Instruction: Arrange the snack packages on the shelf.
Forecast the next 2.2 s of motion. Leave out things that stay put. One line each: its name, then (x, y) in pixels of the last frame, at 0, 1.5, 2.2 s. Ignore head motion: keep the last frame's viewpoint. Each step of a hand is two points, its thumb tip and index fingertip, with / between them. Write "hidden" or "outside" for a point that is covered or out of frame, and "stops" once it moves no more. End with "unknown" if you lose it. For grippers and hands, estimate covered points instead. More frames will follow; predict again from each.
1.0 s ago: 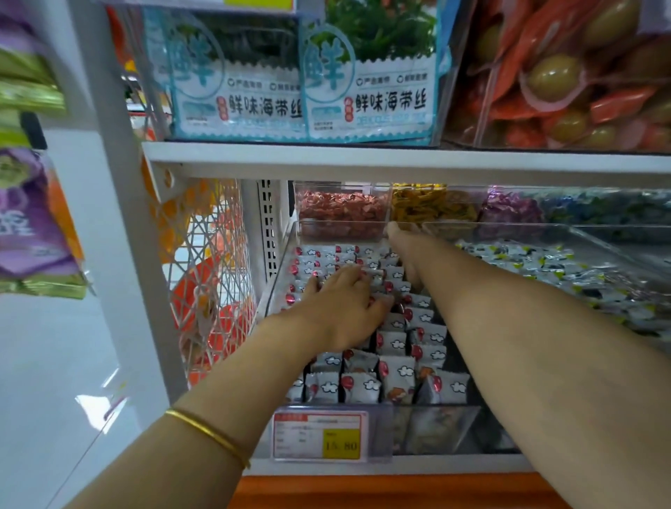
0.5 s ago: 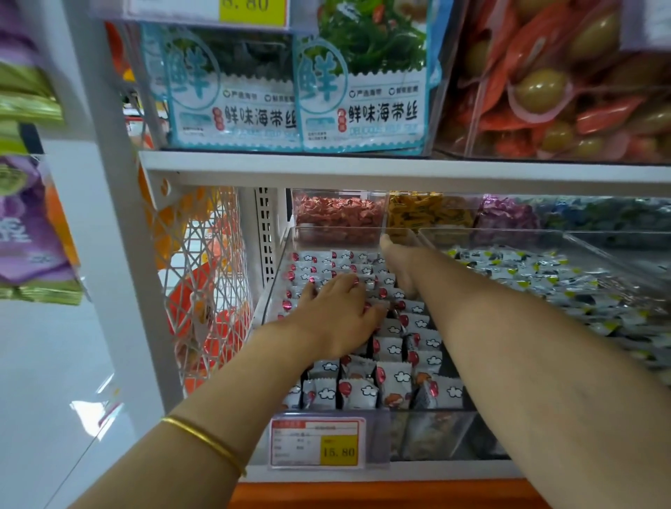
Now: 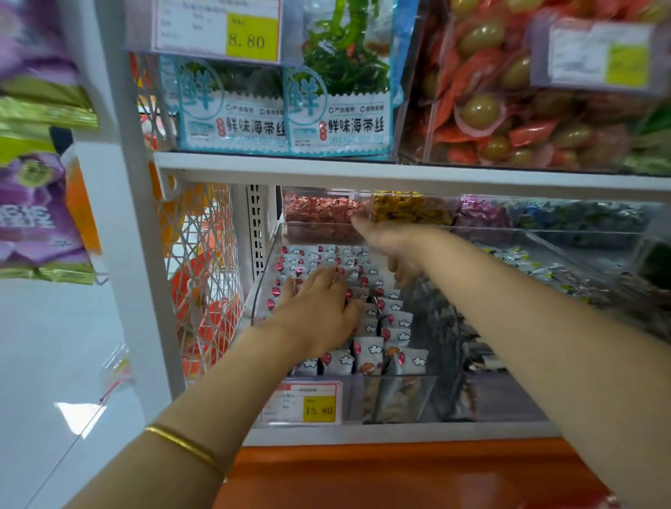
row of white and red snack packets: (394, 315) (390, 321) (394, 337)
left hand: (359, 296)/(344, 270) (357, 320)/(344, 289) (354, 340)/(341, 295)
right hand: (349, 213)/(366, 228) (364, 234)/(385, 262) (406, 339)/(404, 344)

